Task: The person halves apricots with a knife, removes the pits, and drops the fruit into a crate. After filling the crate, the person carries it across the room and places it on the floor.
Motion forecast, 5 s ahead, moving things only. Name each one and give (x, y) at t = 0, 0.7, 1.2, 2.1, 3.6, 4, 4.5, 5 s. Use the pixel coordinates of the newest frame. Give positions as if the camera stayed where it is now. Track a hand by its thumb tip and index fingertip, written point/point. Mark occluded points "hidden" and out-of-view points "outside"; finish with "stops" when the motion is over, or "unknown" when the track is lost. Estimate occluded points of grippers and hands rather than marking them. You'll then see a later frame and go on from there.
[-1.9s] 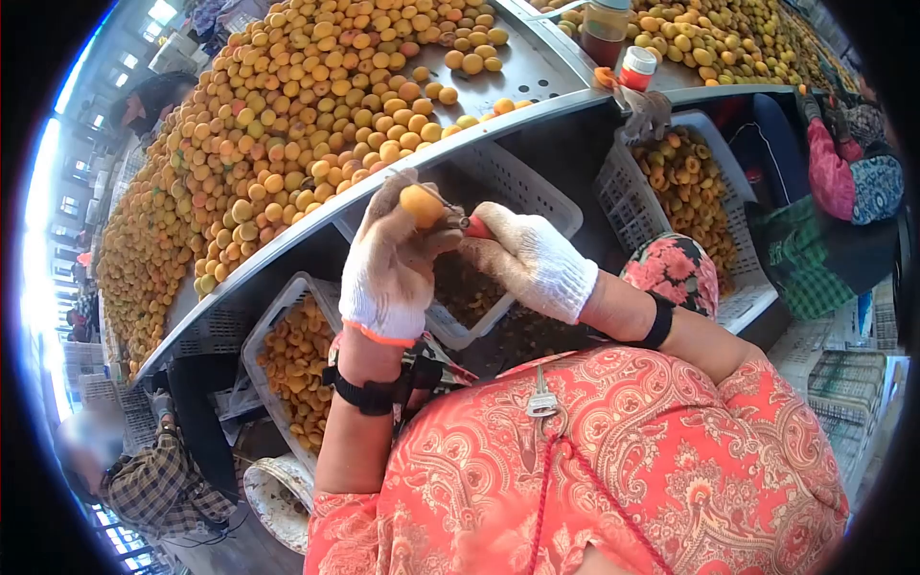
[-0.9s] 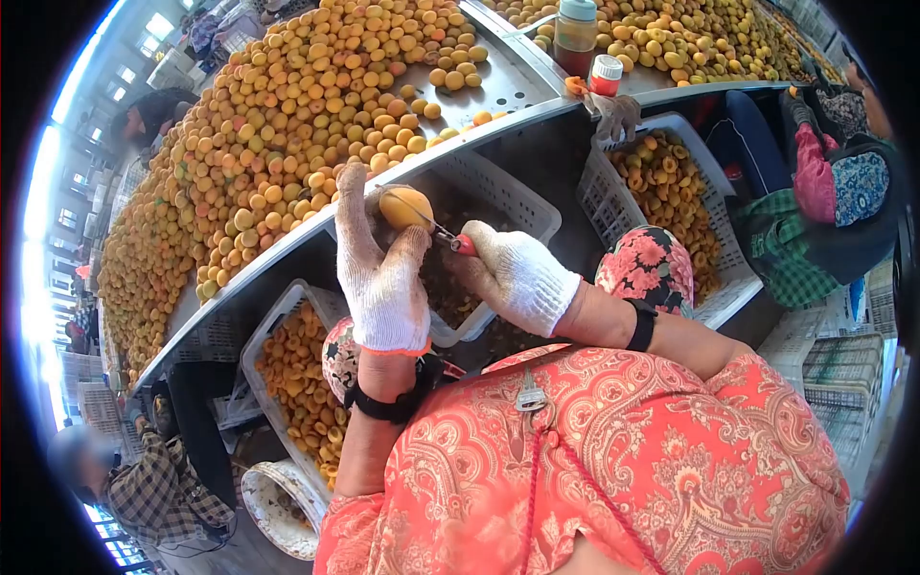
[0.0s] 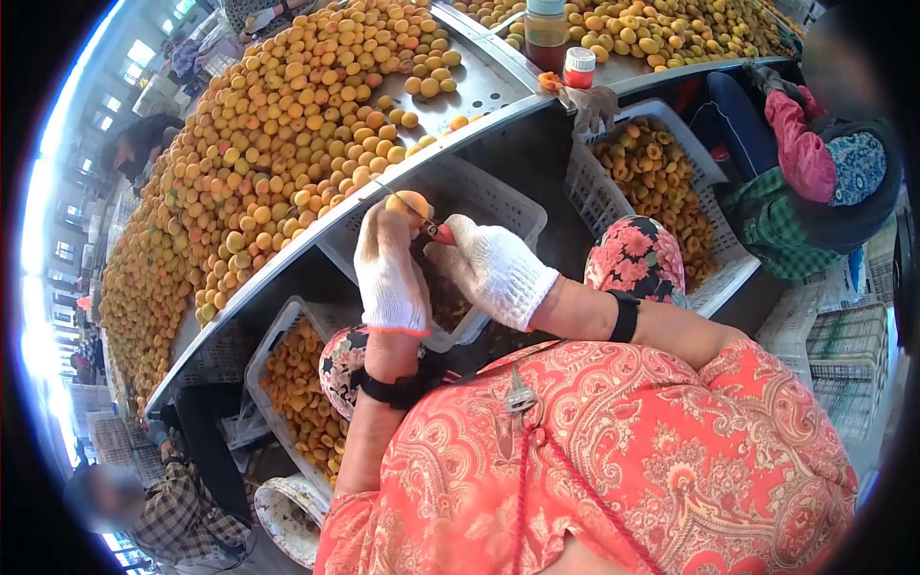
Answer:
curved knife with red handle: (423, 220) (430, 220) (403, 192) (389, 189) (413, 221) (410, 242) (437, 198) (425, 245)
orange apricot: (407, 208) (404, 203) (404, 228) (396, 244) hidden hidden hidden hidden
left hand: (392, 207)/(405, 197) (380, 199)/(410, 196) (402, 234)/(421, 219) (386, 247)/(400, 251) (412, 246)/(431, 235) (424, 244)/(462, 251) (438, 213)/(462, 202) (423, 250)/(461, 247)
right hand: (435, 250)/(450, 241) (437, 243)/(445, 232) (411, 215)/(411, 209) (374, 203)/(380, 199) (406, 252)/(419, 245) (423, 257)/(428, 246) (443, 215)/(450, 213) (442, 260)/(451, 245)

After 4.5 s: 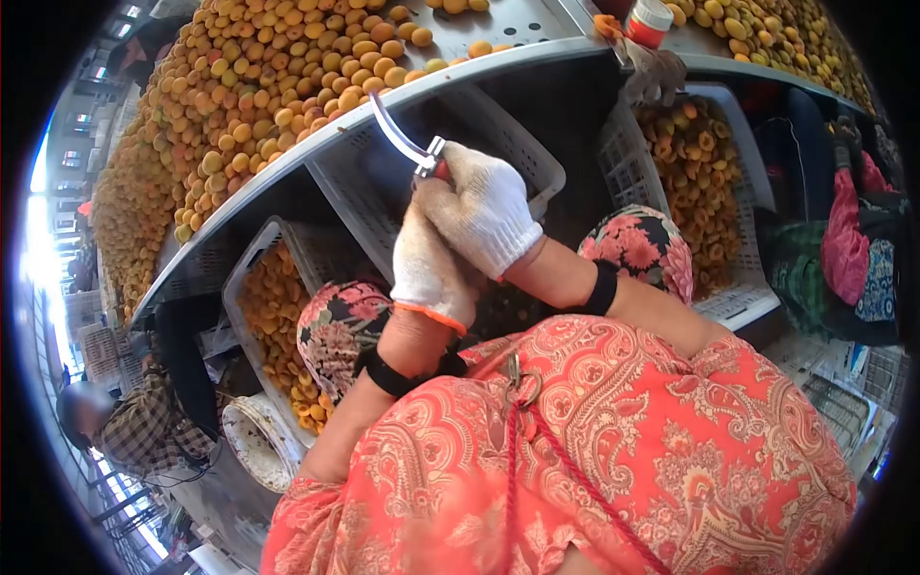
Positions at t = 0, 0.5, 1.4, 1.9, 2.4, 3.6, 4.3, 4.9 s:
curved knife with red handle: (421, 155) (384, 232) (403, 225) (399, 257) (408, 254) (424, 202) (374, 204) (280, 206)
orange apricot: hidden hidden (350, 238) (346, 240) (347, 240) (399, 183) (405, 249) hidden
left hand: (419, 176)/(456, 163) (387, 227)/(443, 220) (367, 257)/(364, 206) (370, 262)/(359, 211) (361, 263)/(366, 207) (378, 184)/(413, 179) (426, 276)/(434, 227) (292, 318)/(342, 244)
right hand: (425, 179)/(437, 176) (404, 253)/(419, 235) (433, 261)/(441, 249) (422, 292)/(441, 285) (425, 295)/(439, 274) (445, 237)/(444, 229) (393, 267)/(394, 257) (302, 299)/(342, 290)

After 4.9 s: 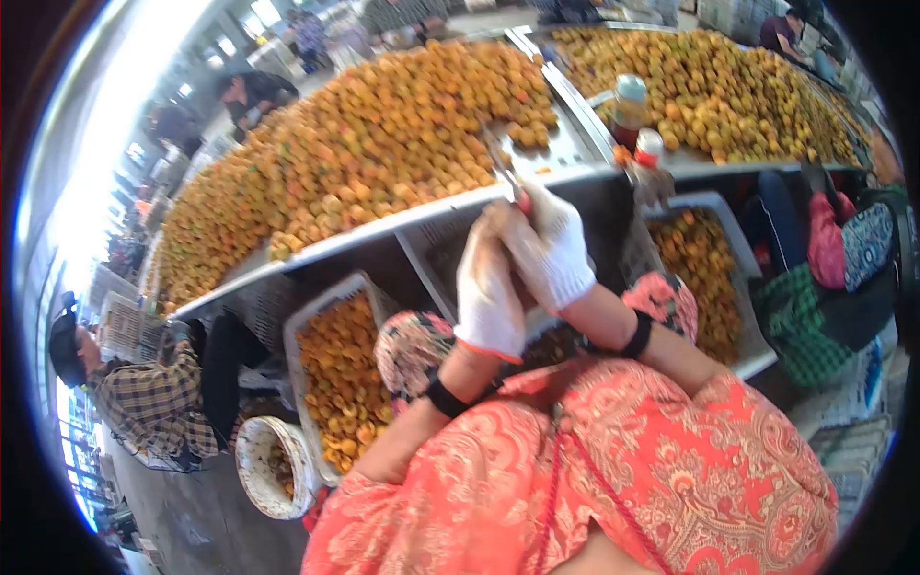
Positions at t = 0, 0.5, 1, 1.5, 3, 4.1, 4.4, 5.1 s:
curved knife with red handle: (506, 175) (514, 190) (476, 211) (479, 263) (593, 170) (627, 172) (619, 164) (618, 170)
left hand: (485, 223)/(506, 210) (491, 227)/(502, 218) (469, 230)/(500, 224) (492, 256)/(531, 280) (513, 246)/(533, 262) (537, 268)/(539, 265) (544, 263)/(545, 262) (544, 267)/(552, 262)
right hand: (500, 210)/(510, 217) (505, 212)/(514, 218) (482, 233)/(496, 231) (495, 277)/(502, 265) (559, 164)/(570, 204) (578, 166)/(583, 206) (588, 158)/(594, 201) (593, 162)/(598, 204)

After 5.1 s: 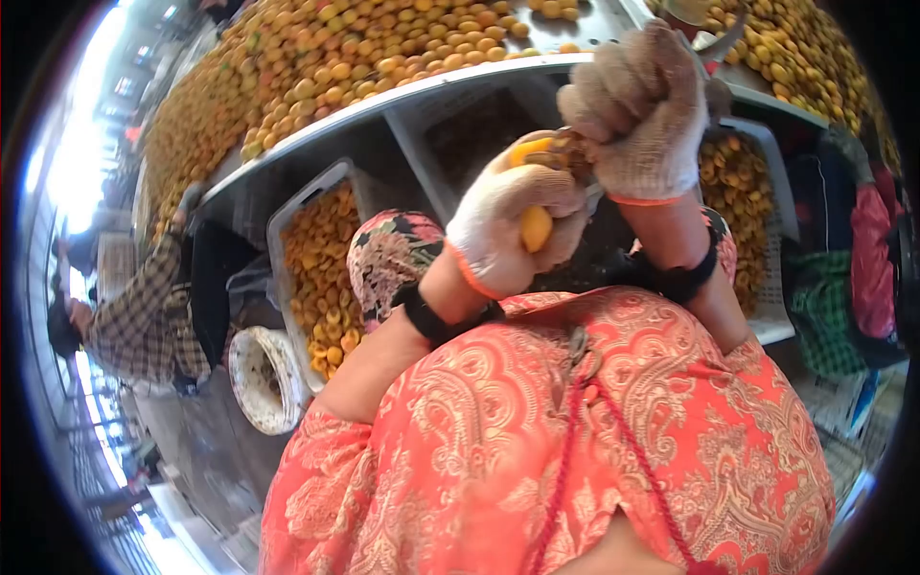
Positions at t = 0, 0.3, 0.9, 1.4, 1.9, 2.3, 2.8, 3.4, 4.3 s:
curved knife with red handle: (704, 56) (662, 57) (637, 66) (473, 153) (508, 100) (517, 102) (533, 104) (528, 85) (483, 117)
orange apricot: (535, 172) (530, 182) (539, 157) (476, 203) (460, 155) (344, 151) hidden hidden hidden
yellow-green apricot: hidden hidden hidden hidden hidden hidden hidden (333, 56) (432, 91)
left hand: (563, 180)/(576, 172) (562, 191)/(577, 182) (543, 166)/(542, 143) (454, 124)/(479, 143) (443, 112)/(486, 118) (354, 147)/(353, 139) (280, 116)/(269, 109) (340, 62)/(339, 40) (421, 92)/(443, 87)
right hand: (665, 30)/(664, 99) (614, 35)/(637, 104) (585, 44)/(602, 101) (482, 169)/(480, 129) (499, 139)/(507, 118) (499, 129)/(510, 130) (529, 125)/(530, 134) (525, 102)/(521, 110) (484, 153)/(499, 136)

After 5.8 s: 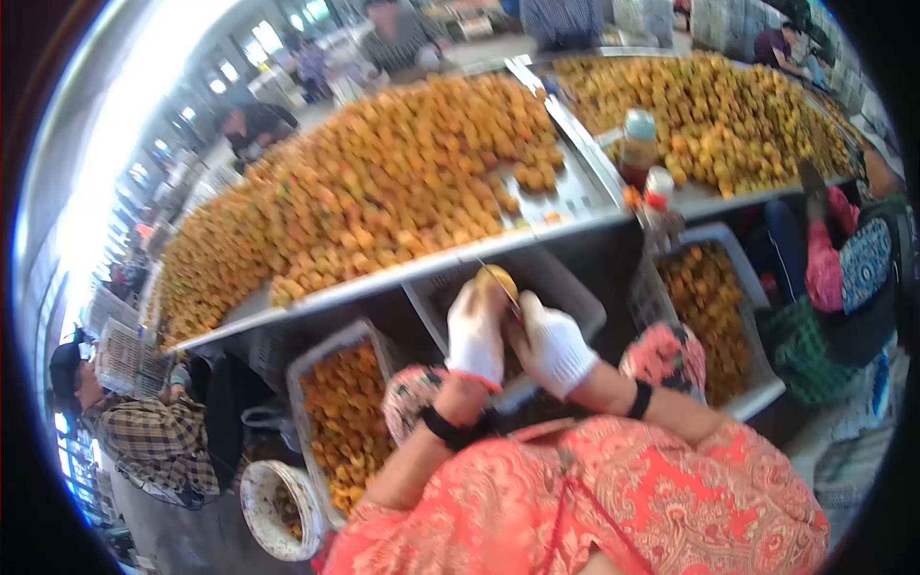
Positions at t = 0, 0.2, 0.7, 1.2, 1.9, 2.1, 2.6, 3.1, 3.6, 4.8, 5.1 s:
curved knife with red handle: (513, 302) (524, 304) (509, 265) (489, 253) (425, 305) (404, 352) (416, 372) (426, 404) (428, 336) (421, 369) (412, 378)
yellow-green apricot: (496, 283) (475, 286) hidden hidden hidden hidden hidden hidden hidden hidden hidden
left hand: (489, 282)/(499, 281) (455, 280)/(483, 284) (494, 301)/(502, 284) (480, 276)/(488, 274) (418, 340)/(440, 320) (392, 364)/(436, 341) (403, 374)/(443, 347) (443, 383)/(479, 378) (413, 361)/(442, 340) (413, 368)/(435, 364) (405, 365)/(434, 368)
right hand: (510, 323)/(520, 313) (518, 320)/(528, 313) (495, 276)/(496, 283) (485, 261)/(486, 267) (413, 322)/(416, 321) (405, 366)/(405, 354) (407, 392)/(422, 380) (431, 412)/(438, 401) (423, 356)/(432, 347) (416, 381)/(412, 365) (421, 396)/(412, 365)

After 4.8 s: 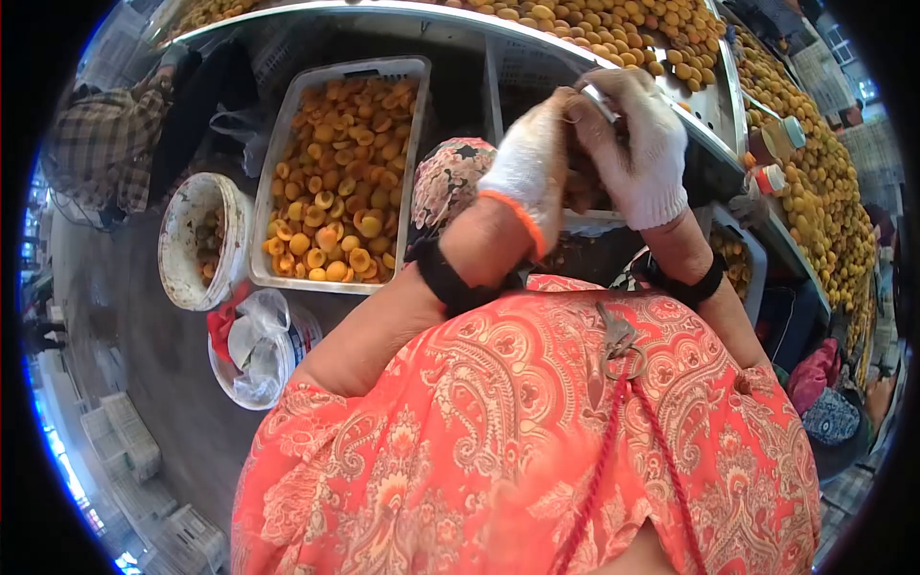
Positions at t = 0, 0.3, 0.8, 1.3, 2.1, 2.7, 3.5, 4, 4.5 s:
curved knife with red handle: (597, 102) (571, 104) (625, 108) (680, 116) (645, 140) (614, 130) (634, 133) (598, 160) (637, 148)
yellow-green apricot: hidden hidden (600, 132) (624, 92) (631, 89) (569, 74) hidden hidden (591, 111)
left hand: (571, 97)/(595, 114) (551, 90)/(579, 119) (585, 102)/(601, 119) (632, 85)/(622, 75) (640, 110)/(639, 64) (559, 51)/(575, 63) (640, 143)/(641, 148) (595, 135)/(606, 150) (600, 127)/(603, 85)
right hand: (578, 111)/(589, 90) (566, 132)/(580, 92) (621, 154)/(620, 105) (671, 147)/(668, 144) (639, 168)/(638, 168) (610, 154)/(618, 149) (644, 178)/(644, 121) (612, 200)/(622, 140) (633, 189)/(644, 171)

